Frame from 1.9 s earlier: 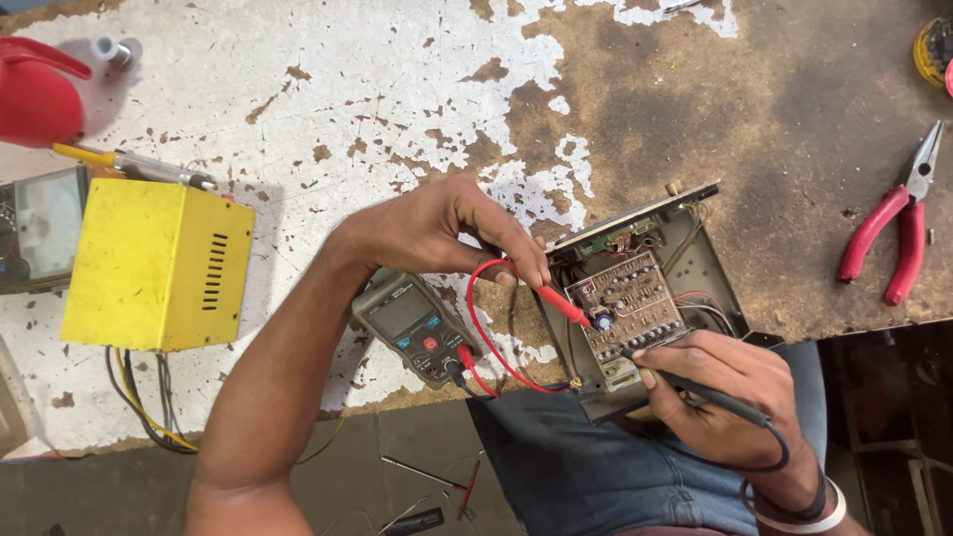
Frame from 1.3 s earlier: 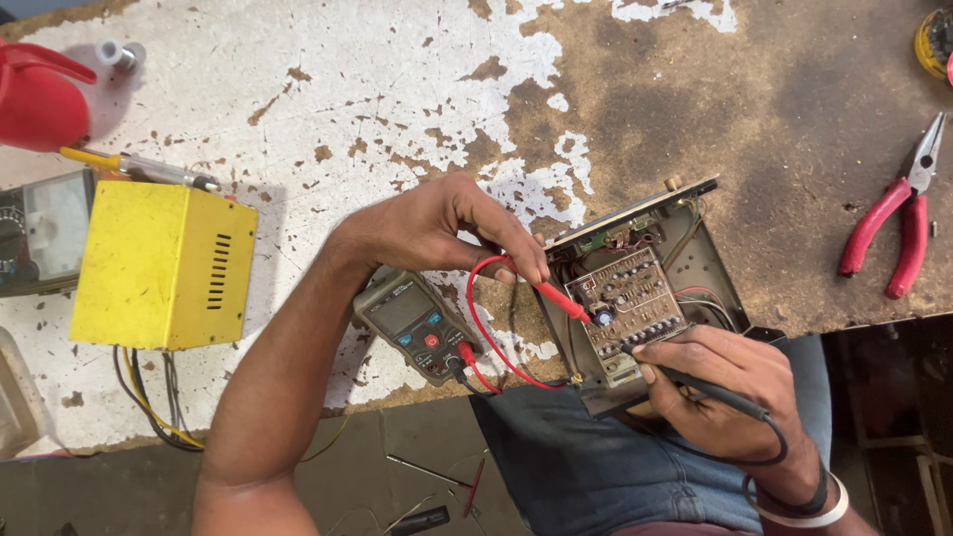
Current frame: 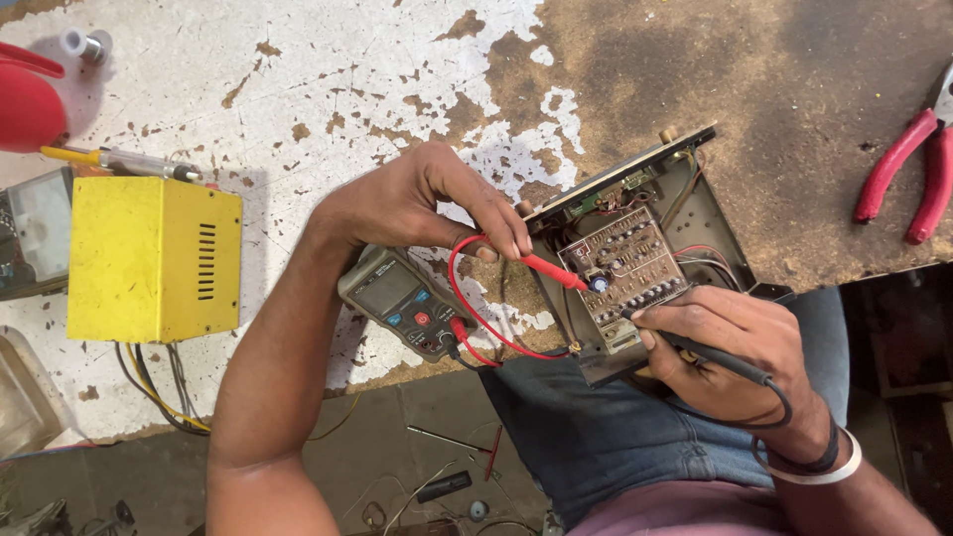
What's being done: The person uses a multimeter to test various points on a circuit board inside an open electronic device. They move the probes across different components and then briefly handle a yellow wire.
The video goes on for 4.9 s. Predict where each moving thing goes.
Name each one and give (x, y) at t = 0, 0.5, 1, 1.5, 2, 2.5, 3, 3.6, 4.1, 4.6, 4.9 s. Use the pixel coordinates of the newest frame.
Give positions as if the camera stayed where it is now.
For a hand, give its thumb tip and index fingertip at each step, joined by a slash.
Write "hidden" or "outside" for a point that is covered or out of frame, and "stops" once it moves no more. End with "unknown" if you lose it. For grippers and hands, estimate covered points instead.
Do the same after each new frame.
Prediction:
red multimeter probe: (549, 271) (547, 272) (546, 267) (577, 353) (573, 356) (577, 403) (572, 381) (565, 376) (568, 375) stops
black multimeter probe: (707, 353) (703, 355) (685, 329) (648, 306) (659, 320) (689, 302) (668, 303) (663, 283) (665, 286) (661, 284) (669, 279)
left hand: (485, 266)/(512, 248) (484, 272)/(511, 254) (481, 260)/(508, 245) (567, 337)/(588, 319) (588, 336)/(575, 316) (588, 362)/(574, 345) (578, 344)/(570, 327) stops
right hand: (643, 329)/(647, 318) (641, 331)/(645, 320) (638, 322)/(636, 307) (615, 311)/(613, 293) (620, 327)/(611, 308) (637, 292)/(627, 279) (623, 295)/(617, 283) (615, 291)/(607, 271) (614, 293)/(607, 270) (617, 290)/(608, 266) (624, 282)/(616, 264)

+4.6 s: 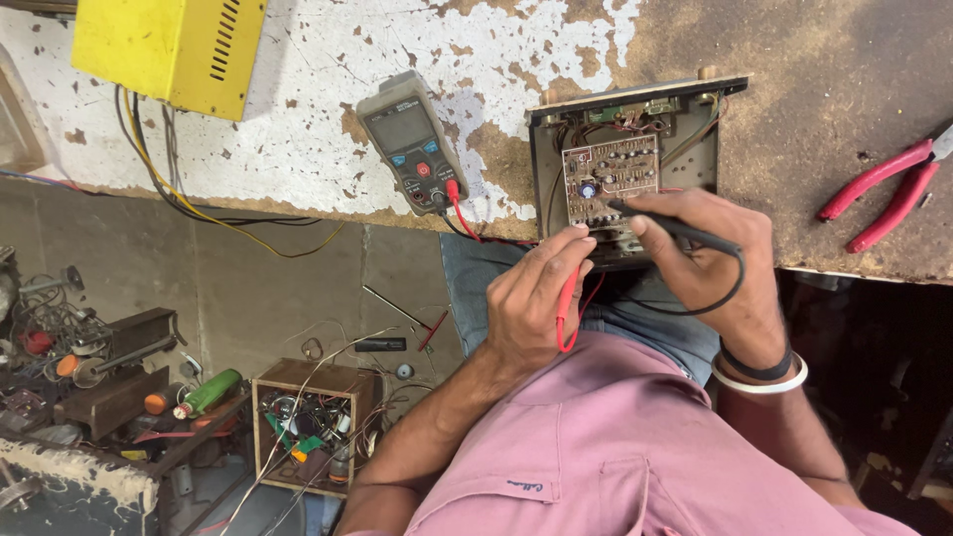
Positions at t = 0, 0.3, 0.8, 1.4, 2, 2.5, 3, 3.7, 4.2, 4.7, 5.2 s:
red multimeter probe: (569, 290) (566, 288) (582, 281) (588, 276) (586, 284) (586, 288) (571, 287) (571, 272) (548, 257) (556, 260) (577, 257)
black multimeter probe: (682, 231) (691, 230) (689, 226) (688, 219) (683, 229) (683, 232) (679, 242) (739, 222) (754, 243) (753, 212) (745, 229)
open metal device chassis: (627, 173) (627, 173) (627, 173) (627, 173) (627, 173) (627, 173) (627, 173) (627, 173) (644, 190) (627, 182) (627, 182)
left hand: (587, 260)/(587, 237) (586, 259)/(587, 237) (595, 255)/(599, 232) (603, 257)/(605, 233) (601, 257)/(605, 240) (602, 261)/(606, 245) (597, 255)/(597, 247) (596, 246)/(598, 237) (575, 229)/(575, 221) (593, 232)/(588, 219) (603, 233)/(609, 212)
right hand: (637, 224)/(639, 199) (646, 221)/(647, 201) (642, 222)/(646, 196) (643, 222)/(642, 195) (641, 229)/(640, 200) (640, 232)/(641, 208) (641, 236)/(645, 209) (691, 218)/(691, 180) (711, 227)/(707, 200) (705, 214)/(703, 194) (704, 225)/(712, 201)

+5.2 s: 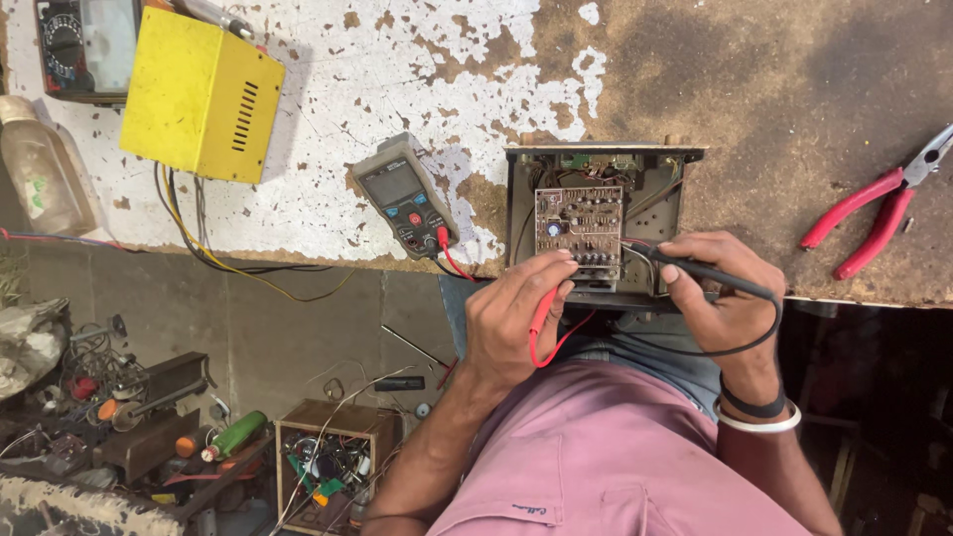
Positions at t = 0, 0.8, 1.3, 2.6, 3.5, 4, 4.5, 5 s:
red multimeter probe: (545, 305) (586, 323) (584, 325) (651, 393) (428, 322) (450, 312) (461, 296) (486, 296)
black multimeter probe: (706, 271) (711, 260) (710, 259) (655, 423) (485, 401) (501, 394) (515, 376) (531, 374)
circuit board: (578, 231) (578, 231) (578, 231) (578, 231) (579, 247) (667, 220) (689, 215) (687, 228)
left hand: (569, 282)/(570, 263) (605, 298)/(615, 273) (597, 301)/(617, 276) (645, 445)/(656, 404) (419, 388)/(414, 317) (445, 377)/(437, 305) (459, 363)/(449, 294) (490, 351)/(479, 289)
right hand: (668, 268)/(674, 245) (676, 257)/(674, 242) (672, 257)/(671, 242) (654, 406)/(674, 403) (606, 298)/(610, 282) (713, 231)/(686, 228) (724, 248)/(714, 235) (706, 271)/(728, 214)

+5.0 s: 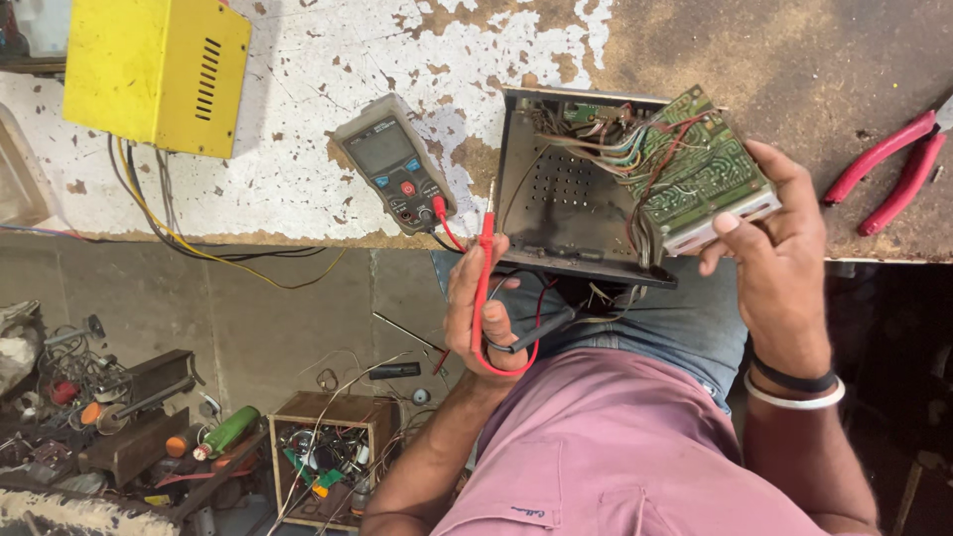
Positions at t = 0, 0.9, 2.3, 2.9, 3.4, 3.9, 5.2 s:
red multimeter probe: (485, 250) (644, 346) (711, 448) hidden hidden hidden (784, 213)
black multimeter probe: (539, 331) (605, 428) hidden hidden hidden hidden (853, 228)
circuit board: (700, 171) (692, 201) stops
yellow power supply box: (158, 74) (158, 74) (158, 74) (194, 141) (271, 195) (343, 233) (343, 233)
black power cord with plug: (231, 255) (231, 255) (231, 255) (231, 255) (231, 255) (231, 255) (436, 275)
left hand: (493, 308)/(477, 243) (622, 388)/(623, 352) (716, 484)/(713, 423) (209, 192)/(55, 193) (346, 250)/(201, 284) (274, 296)/(206, 296) (484, 335)/(538, 300)
right hand: (724, 213)/(747, 149) (663, 409)/(674, 306) (713, 375)/(724, 336) (735, 303)/(758, 255) (753, 293)/(778, 249) unknown

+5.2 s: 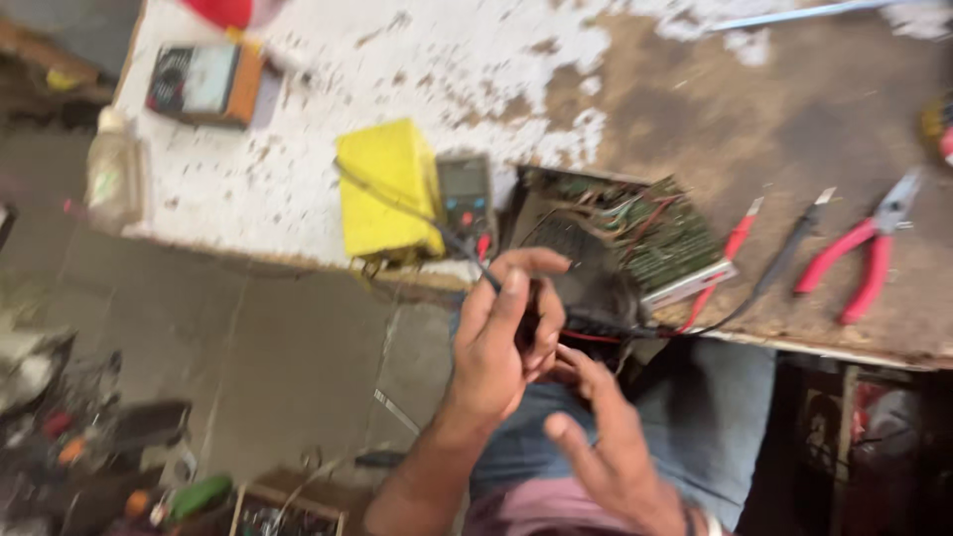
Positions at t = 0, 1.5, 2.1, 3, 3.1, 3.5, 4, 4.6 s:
black power cord with plug: (474, 261) (493, 341) (456, 329) (446, 328) (444, 328) (467, 337) (526, 343) (546, 384)
left hand: (510, 271)/(554, 262) (499, 117)/(450, 159) (488, 136)/(461, 151) (472, 131)/(467, 137) (469, 129)/(464, 134) (470, 156)/(452, 148) (490, 161)/(447, 120) (472, 134)/(447, 112)
right hand: (549, 423)/(559, 363) (575, 475)/(540, 428) (531, 490)/(489, 472) (516, 491)/(488, 467) (512, 497)/(483, 475) (532, 451)/(512, 434) (631, 418)/(631, 401) (776, 441)/(763, 428)

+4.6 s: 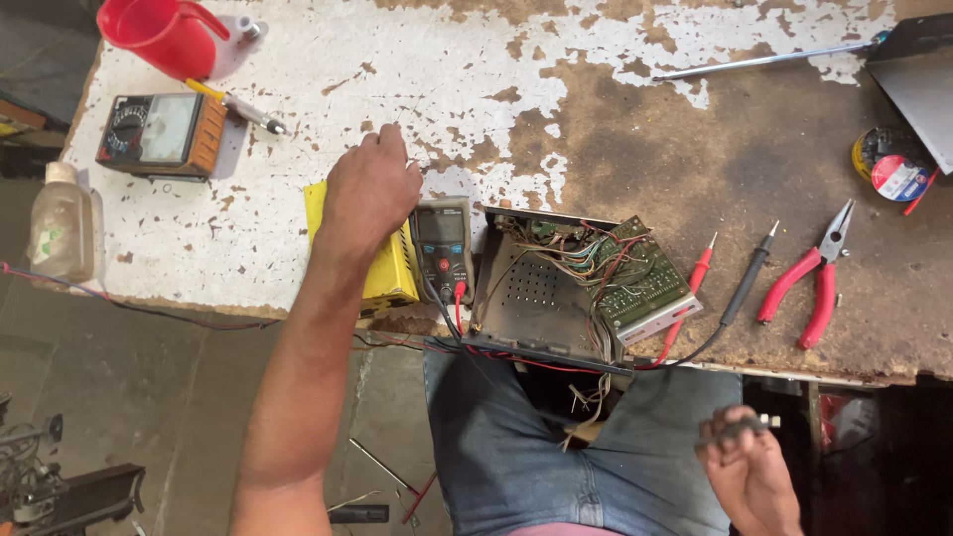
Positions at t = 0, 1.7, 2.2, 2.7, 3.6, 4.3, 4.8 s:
black power cord with plug: (521, 405) (663, 422) (671, 456) (671, 448) (602, 425) (530, 423) (514, 433)
yellow wire: hidden hidden hidden hidden hidden (316, 335) (337, 400)
left hand: (415, 166)/(388, 147) (433, 164)/(411, 163) unknown
right hand: (746, 435)/(732, 423) (703, 387)/(667, 396) (716, 400)/(677, 402) (721, 397)/(684, 397) (662, 378)/(642, 384) (606, 432)/(601, 416) outside/(513, 518)

